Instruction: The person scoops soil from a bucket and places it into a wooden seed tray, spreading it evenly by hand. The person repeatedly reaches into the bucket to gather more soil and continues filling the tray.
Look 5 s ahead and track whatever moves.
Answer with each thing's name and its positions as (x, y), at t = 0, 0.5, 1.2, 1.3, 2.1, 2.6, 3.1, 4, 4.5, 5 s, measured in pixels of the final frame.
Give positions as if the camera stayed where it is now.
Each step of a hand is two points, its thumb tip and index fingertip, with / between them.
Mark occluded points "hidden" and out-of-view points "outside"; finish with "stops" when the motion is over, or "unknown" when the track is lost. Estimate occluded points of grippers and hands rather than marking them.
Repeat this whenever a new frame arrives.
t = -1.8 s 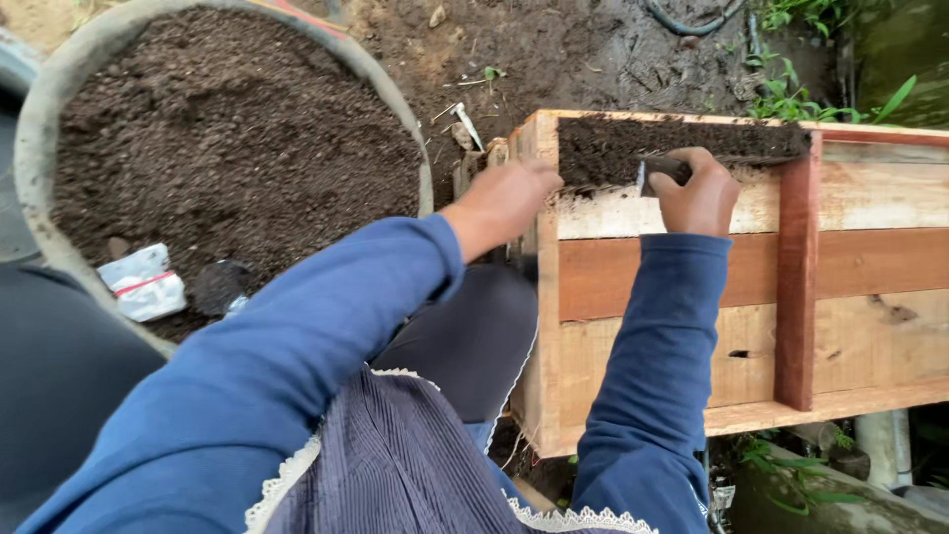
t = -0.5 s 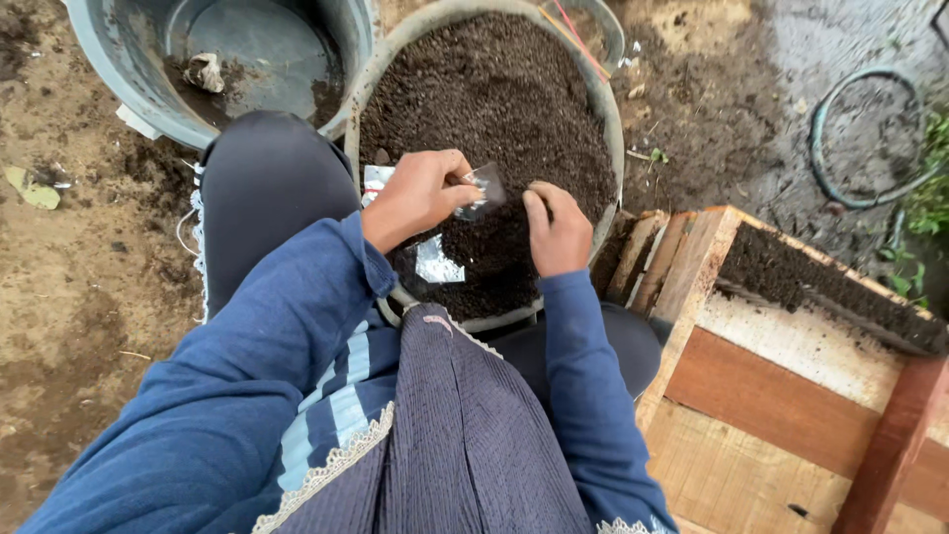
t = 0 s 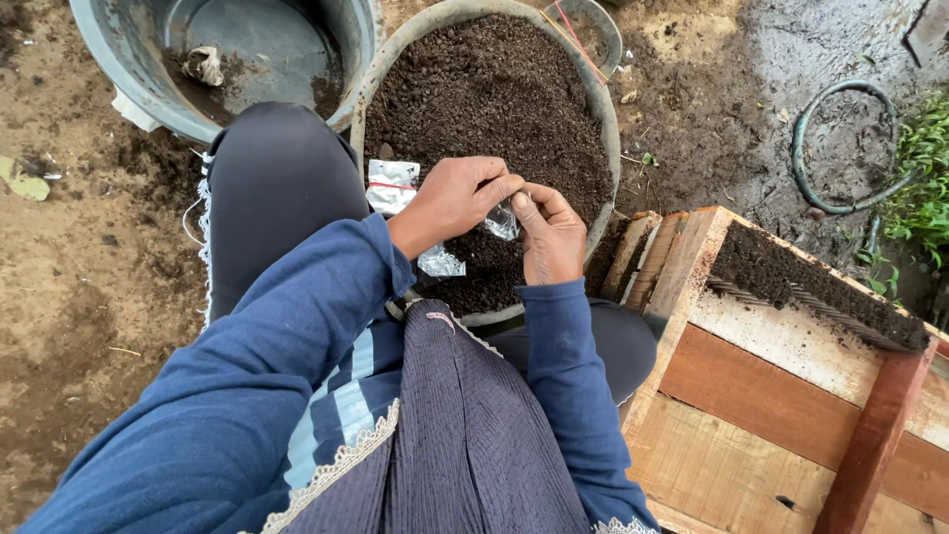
small clear plastic seedling bag: (503, 218) (473, 201) (513, 204) (517, 202) (504, 204) (514, 212) (552, 232) hidden hidden hidden
left hand: (519, 172)/(503, 194) (465, 193)/(445, 202) (501, 201)/(492, 215) (505, 201)/(495, 215) (502, 225)/(506, 200) (525, 237)/(532, 201) (550, 254)/(561, 230) (724, 282)/(743, 269) (445, 240)/(442, 214) (444, 217)/(434, 215)
right hand: (516, 194)/(521, 184) (467, 206)/(473, 198) (576, 140)/(565, 132) (578, 141)/(562, 137) (511, 229)/(521, 178) (605, 149)/(579, 173) (549, 249)/(565, 200) (782, 293)/(781, 300) (559, 251)/(593, 200) (505, 199)/(512, 185)

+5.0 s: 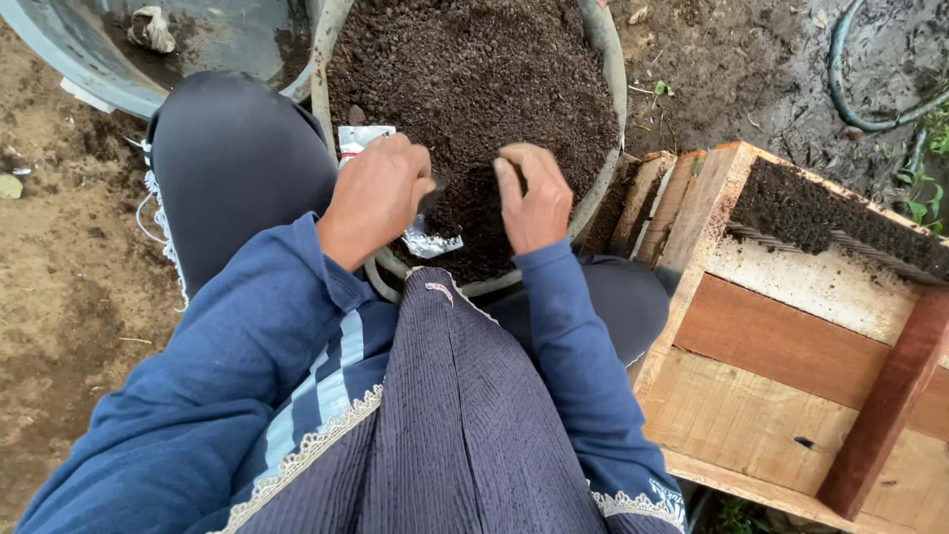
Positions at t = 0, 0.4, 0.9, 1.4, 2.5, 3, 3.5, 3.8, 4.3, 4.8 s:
small clear plastic seedling bag: (424, 208) (476, 183) (485, 172) (463, 164) (491, 136) (490, 141) (488, 152) (502, 163) (563, 185) (841, 254)
left hand: (428, 186)/(418, 185) (474, 169)/(469, 160) (489, 152)/(480, 158) (457, 163)/(444, 177) (484, 148)/(470, 163) (476, 147)/(491, 116) (500, 177)/(500, 134) (516, 190)/(519, 155) (545, 188)/(547, 166) (751, 253)/(771, 249)
right hand: (495, 159)/(502, 143) (501, 160)/(505, 150) (492, 158)/(502, 147) (447, 181)/(459, 177) (529, 70)/(506, 87) (518, 169)/(508, 151) (533, 110)/(528, 115) (571, 70)/(561, 116) (559, 199)/(571, 159) (835, 257)/(865, 247)

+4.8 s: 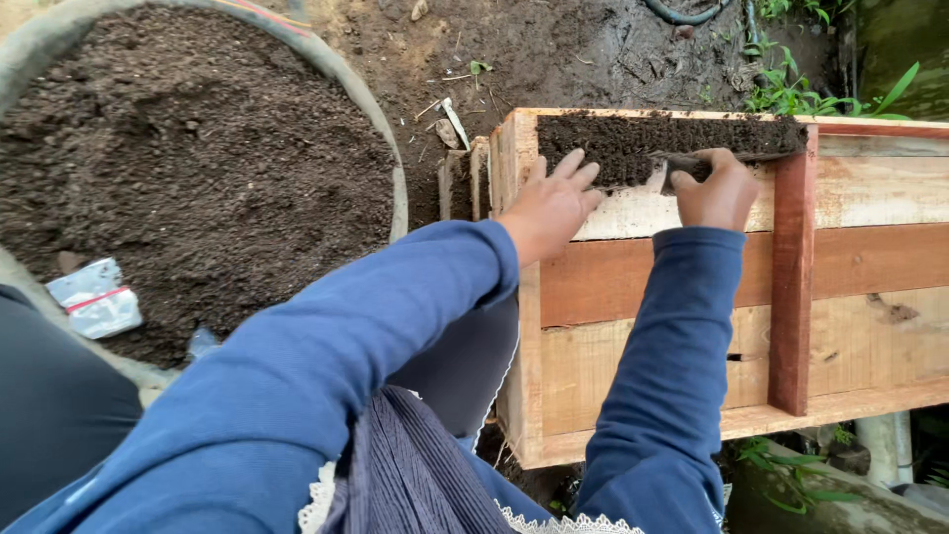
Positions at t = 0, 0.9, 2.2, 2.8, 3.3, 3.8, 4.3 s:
small clear plastic seedling bag: hidden hidden (232, 275) (205, 266) (229, 248) (254, 230) (255, 234)
left hand: (573, 215)/(589, 204) (233, 343)/(198, 322) (210, 252)/(212, 248) (176, 260)/(191, 274) (240, 243)/(218, 268) (251, 247)/(259, 256) (267, 265)/(269, 236)
right hand: (671, 177)/(692, 157) (297, 307)/(249, 235) (225, 250)/(232, 230) (238, 196)/(245, 165) (268, 145)/(272, 139) (219, 208)/(209, 217) (280, 259)/(247, 200)

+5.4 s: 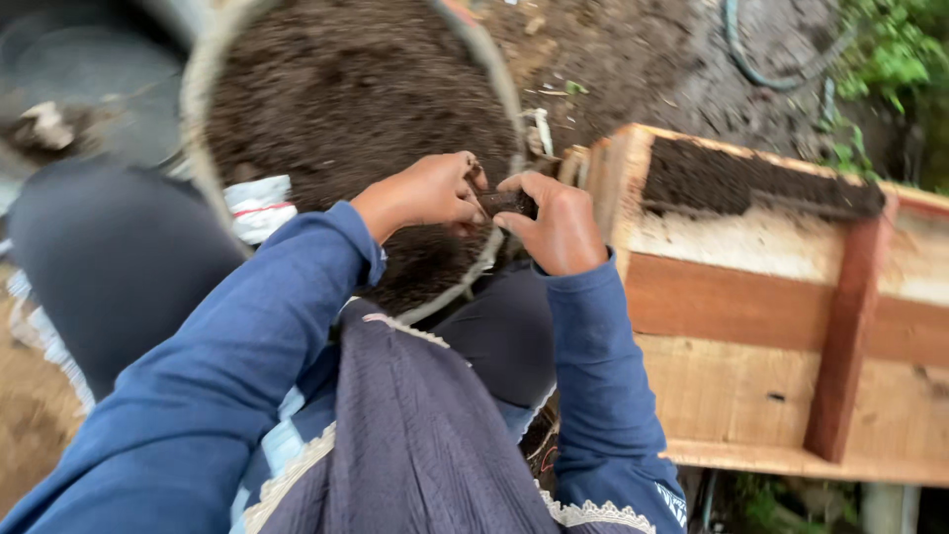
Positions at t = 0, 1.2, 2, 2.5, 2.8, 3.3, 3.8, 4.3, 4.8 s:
small clear plastic seedling bag: hidden hidden (393, 169) (391, 187) (388, 176) (365, 173) (397, 155) (405, 163) (404, 163)
left hand: (486, 217)/(490, 186) (386, 183)/(351, 160) (396, 175)/(389, 152) (384, 164)/(384, 165) (377, 158)/(383, 156) (345, 149)/(342, 164) (392, 157)/(376, 171) (389, 162)/(397, 168) (422, 185)/(415, 148)
right hand: (500, 213)/(507, 179) (682, 130)/(698, 116) (398, 163)/(409, 147) (394, 165)/(403, 154) (378, 175)/(395, 177) (387, 168)/(388, 133) (442, 72)/(418, 82) (421, 167)/(404, 158) (417, 208)/(414, 177)

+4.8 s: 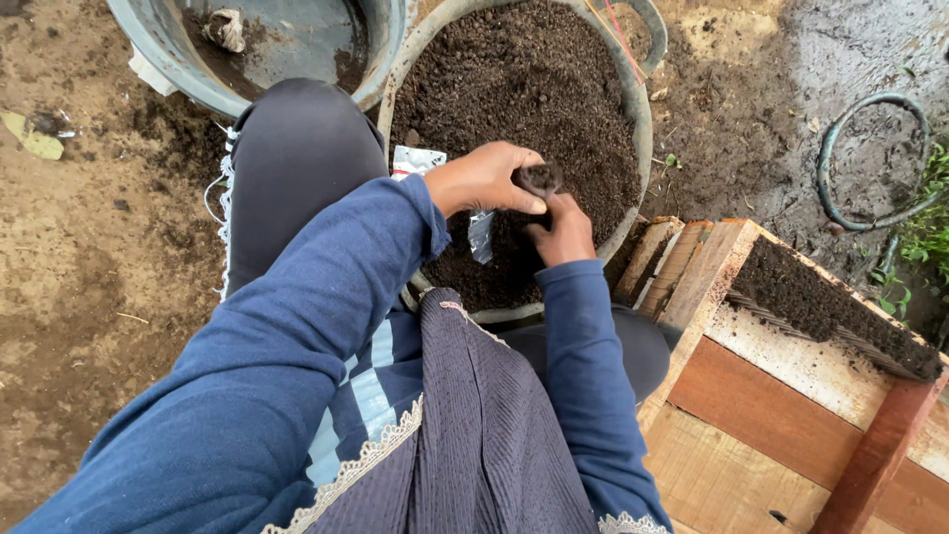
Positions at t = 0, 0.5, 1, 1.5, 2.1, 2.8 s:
small clear plastic seedling bag: (537, 184) (545, 200) (640, 237) (844, 344) hidden hidden
left hand: (549, 209)/(548, 174) (558, 227)/(558, 199) (588, 226)/(596, 193) (735, 330)/(761, 318) (521, 185)/(501, 171) (503, 200)/(498, 191)
right hand: (530, 226)/(537, 199) (623, 144)/(596, 168) (629, 243)/(645, 218) (841, 343)/(865, 339) (708, 255)/(735, 235) (512, 196)/(523, 177)

